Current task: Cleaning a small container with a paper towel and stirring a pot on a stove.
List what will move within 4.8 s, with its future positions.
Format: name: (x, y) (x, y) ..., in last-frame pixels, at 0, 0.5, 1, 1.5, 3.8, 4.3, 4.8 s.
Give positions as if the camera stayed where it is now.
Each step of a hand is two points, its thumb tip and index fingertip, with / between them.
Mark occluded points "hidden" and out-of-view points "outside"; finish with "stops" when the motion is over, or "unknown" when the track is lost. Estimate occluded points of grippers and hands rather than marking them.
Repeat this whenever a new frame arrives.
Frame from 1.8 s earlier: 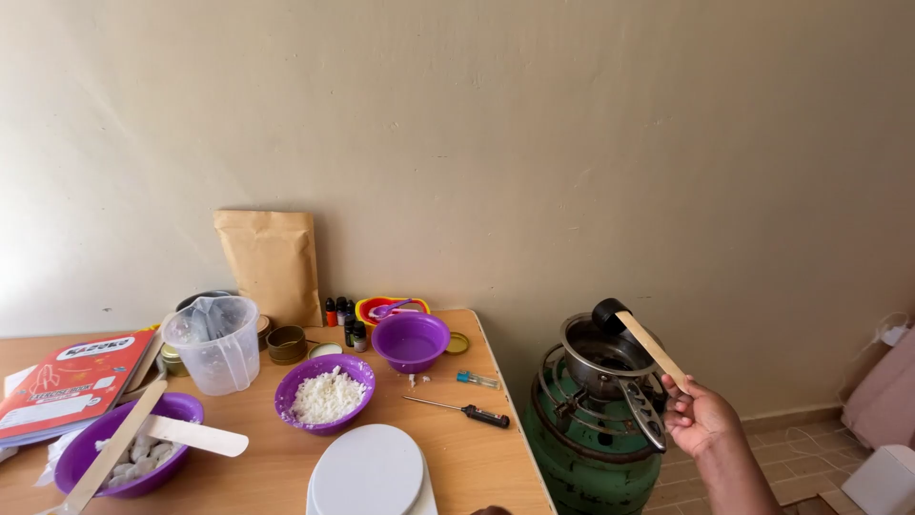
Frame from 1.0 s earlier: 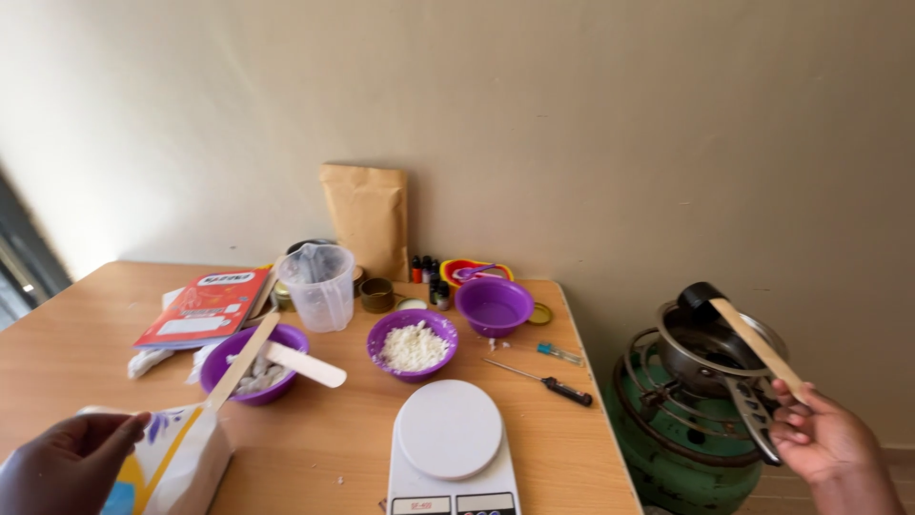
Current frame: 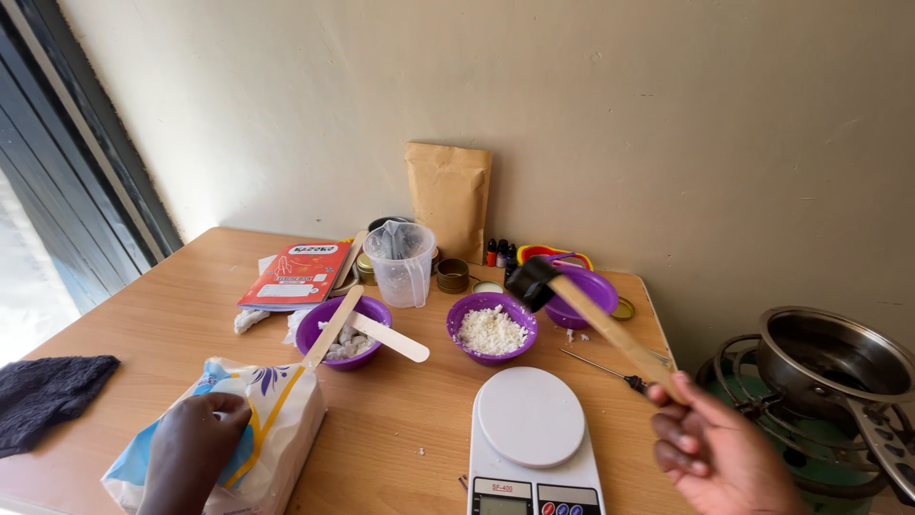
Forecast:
small black round container: (533, 283) (409, 327) (397, 345) (392, 353) (666, 444) (659, 451) (555, 435)
wooden stirring stick: (618, 339) (489, 366) (478, 379) (472, 385) (750, 495) (807, 491) (757, 493)
white paper towel: hidden hidden hidden hidden (706, 474) (690, 477) (590, 451)
white digital kitchen scale: (533, 446) (533, 446) (533, 446) (533, 446) (533, 446) (533, 446) (469, 420)
left hand: (243, 409)/(249, 417) (251, 414)/(279, 409) (252, 407)/(265, 416) (251, 401)/(254, 408) (644, 400)/(687, 413) (627, 408)/(662, 415) (527, 411)/(545, 405)
right hand: (678, 380)/(667, 394) (540, 388)/(528, 417) (528, 397)/(518, 428) (526, 400)/(525, 419) outside outside outside

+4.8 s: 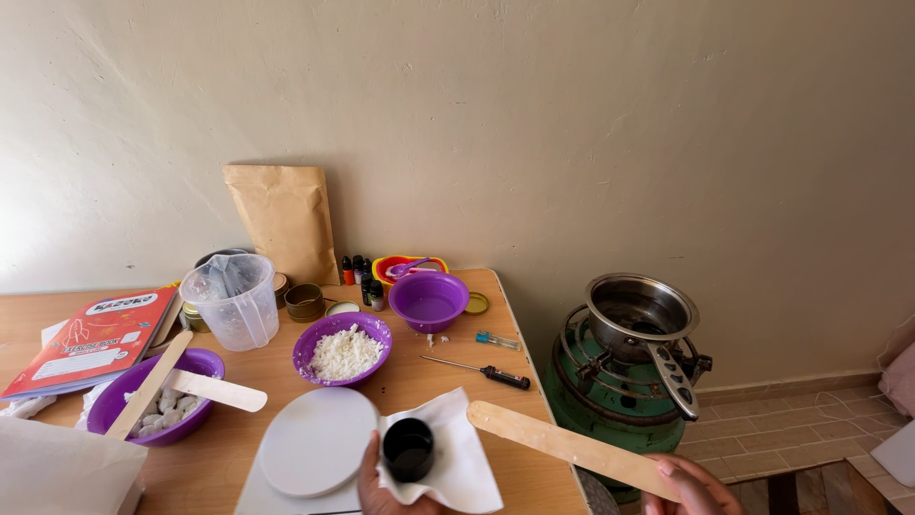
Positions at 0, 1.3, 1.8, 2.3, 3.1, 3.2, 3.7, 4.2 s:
small black round container: (407, 449) (461, 393) (476, 400) (490, 407) (501, 411) (503, 411) (495, 421) (490, 405)
wooden stirring stick: (579, 451) hidden hidden hidden (457, 374) stops
white paper towel: (443, 455) (469, 406) (484, 416) (498, 425) (499, 425) (500, 425) (499, 411) (495, 407)
white digital kitchen scale: (315, 461) (293, 427) stops
left hand: (377, 432)/(396, 421) (429, 373)/(454, 367) (408, 388)/(430, 364) (453, 403)/(436, 375) (458, 401)/(464, 392) (480, 414)/(477, 389) (529, 446)/(474, 389) (506, 418)/(490, 378)
right hand: (657, 465)/(634, 461) (469, 442)/(449, 436) unknown

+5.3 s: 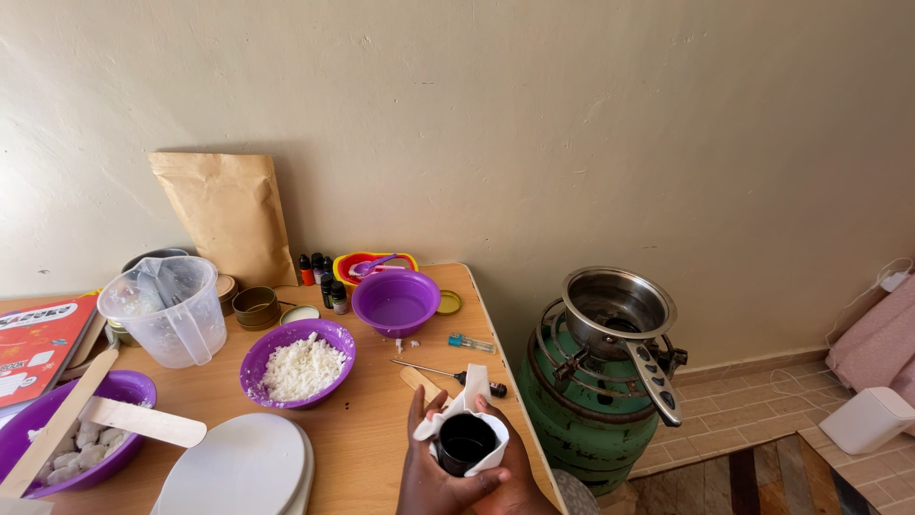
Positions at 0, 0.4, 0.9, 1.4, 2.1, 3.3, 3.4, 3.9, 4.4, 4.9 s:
small black round container: (466, 442) (473, 433) (460, 430) (437, 444) (462, 434) (449, 470) (443, 464) (407, 431) (389, 430) (398, 434)
white paper towel: (469, 422) (481, 423) (486, 424) (464, 428) (485, 426) (492, 442) (487, 436) (493, 423) (493, 433) (490, 432)
left hand: (502, 478)/(418, 389) (496, 467)/(425, 401) (485, 452)/(422, 420) (393, 426)/(420, 408) (477, 456)/(430, 443) (387, 424)/(425, 433) (385, 422)/(436, 437) (380, 431)/(415, 406) (342, 413)/(387, 398) (373, 407)/(399, 389)
right hand: (484, 396)/(459, 405) (490, 391)/(474, 403) (499, 398)/(489, 401) (470, 402)/(449, 416) (508, 390)/(488, 409) (508, 390)/(489, 429) (516, 392)/(470, 407) (532, 386)/(477, 368) (535, 386)/(486, 371) (540, 390)/(524, 375)

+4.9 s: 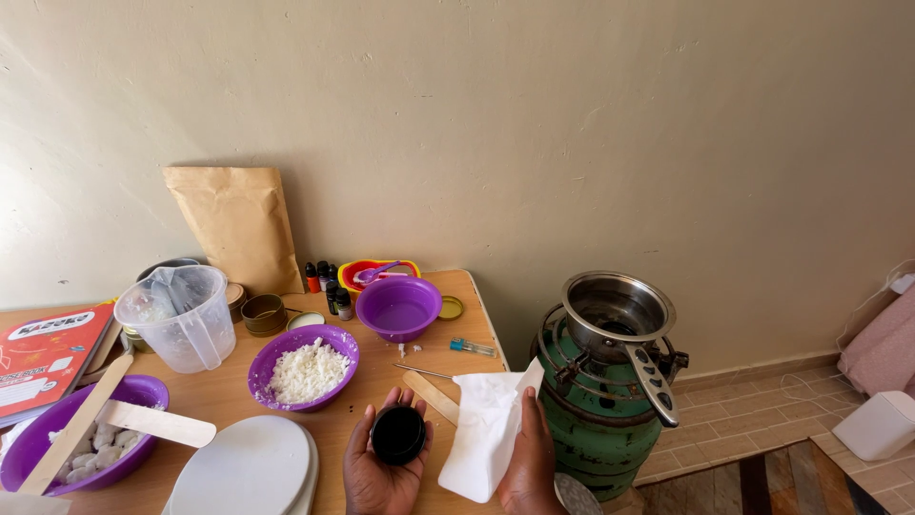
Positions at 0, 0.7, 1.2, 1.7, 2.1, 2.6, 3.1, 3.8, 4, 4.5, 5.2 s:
small black round container: (397, 435) (405, 438) (391, 436) (375, 435) (383, 432) (398, 441) (390, 445) (390, 440) (398, 440) (388, 434) (335, 426)
wooden stirring stick: (439, 403) (439, 403) (439, 403) (439, 403) (439, 403) (439, 403) (439, 403) (439, 403) (439, 403) (439, 403) (433, 432)
white paper towel: (486, 432) (463, 457) (461, 462) (428, 505) (464, 471) (397, 447) (447, 426) (455, 426) (453, 427) (432, 459) (371, 512)
left hand: (372, 408)/(398, 392) (371, 409)/(413, 392) (355, 411)/(394, 395) (339, 416)/(378, 395) (352, 419)/(386, 395) (375, 410)/(400, 398) (368, 417)/(396, 403) (371, 409)/(395, 400) (379, 409)/(405, 399) (369, 407)/(387, 397) (305, 405)/(330, 387)
right hand: (534, 391)/(519, 377) (468, 425)/(468, 396) (495, 416)/(496, 390) (504, 446)/(498, 420) (457, 497)/(457, 456) (431, 445)/(418, 427) (484, 417)/(478, 399) (481, 418)/(472, 398) (478, 418)/(468, 401) (467, 448)/(458, 442) (459, 461)/(470, 454)

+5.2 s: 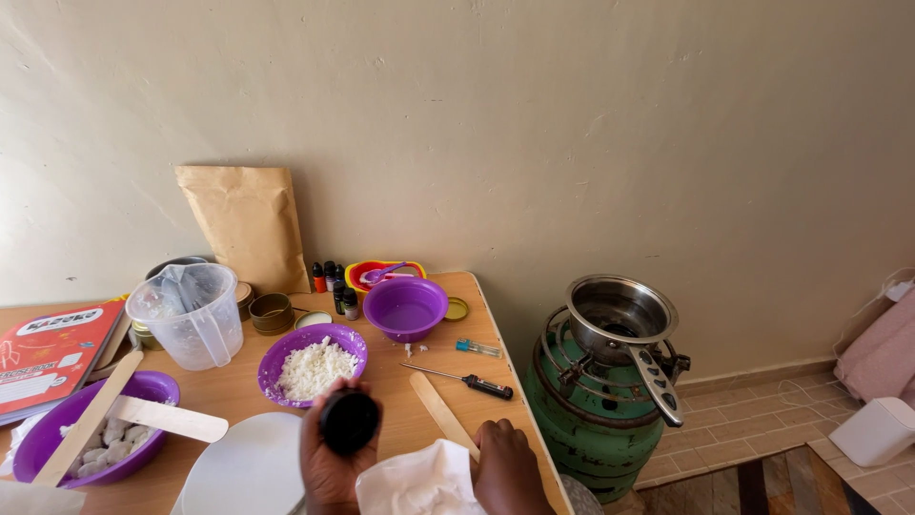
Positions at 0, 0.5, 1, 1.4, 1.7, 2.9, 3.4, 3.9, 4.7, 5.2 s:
small black round container: (349, 421) (349, 420) (339, 423) (408, 434) (403, 435) (403, 432) (415, 438) (404, 435) stops
wooden stirring stick: (450, 425) (444, 388) (400, 459) (399, 469) (416, 466) (465, 448) (471, 455) (464, 455) (460, 451) (451, 466)
left hand: (320, 400)/(344, 382) (322, 397)/(347, 383) (306, 404)/(336, 383) (392, 400)/(411, 394) (389, 401)/(408, 394) (384, 404)/(401, 393) (406, 409)/(417, 402) (386, 403)/(404, 396) stops
right hand: (469, 458)/(479, 451) (484, 428)/(476, 420) (451, 496)/(465, 493) (448, 478)/(437, 458) (450, 476)/(451, 463) (488, 442)/(471, 447) (455, 453)/(463, 455) (472, 450)/(463, 449) (454, 463)/(454, 454) (428, 481)/(438, 468)

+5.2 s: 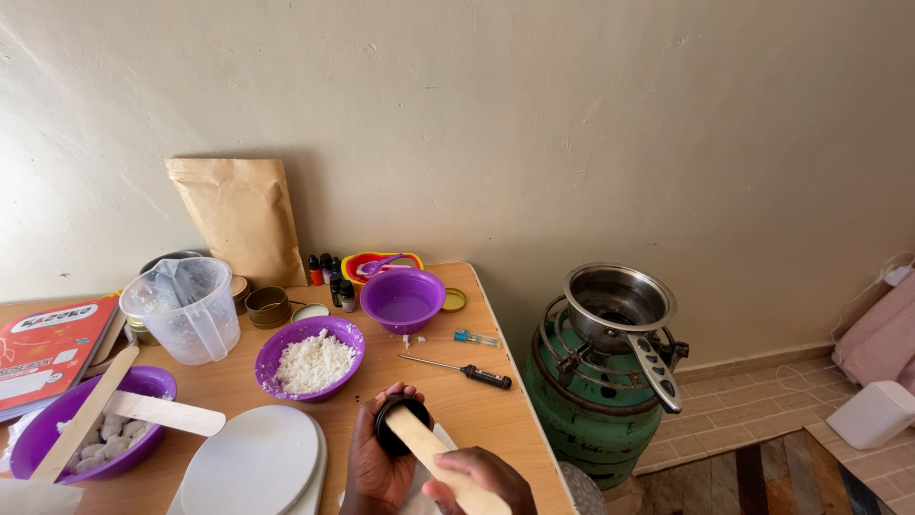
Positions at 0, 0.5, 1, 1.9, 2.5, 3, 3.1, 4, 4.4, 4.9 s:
small black round container: (402, 425) (408, 428) (411, 433) (406, 434) (406, 430) (363, 424) (359, 424) stops
wooden stirring stick: (443, 461) (450, 472) (454, 437) (444, 406) (469, 418) (452, 382) (425, 365) (354, 359) (376, 325) (353, 364)
left hand: (383, 395)/(400, 387) (389, 397)/(407, 390) (398, 399)/(417, 393) (392, 402)/(411, 395) (394, 397)/(411, 393) (337, 407)/(353, 386) (331, 411)/(349, 388) (325, 416)/(339, 391) (328, 413)/(345, 383) (331, 411)/(355, 391)
right hand: (427, 474)/(438, 460) (426, 465)/(433, 465) (441, 447)/(450, 451) (434, 387)/(465, 442) (498, 394)/(473, 452) (487, 377)/(461, 365) (431, 372)/(421, 353) (367, 348)/(353, 358) (389, 323)/(381, 337) (384, 385)/(382, 335)

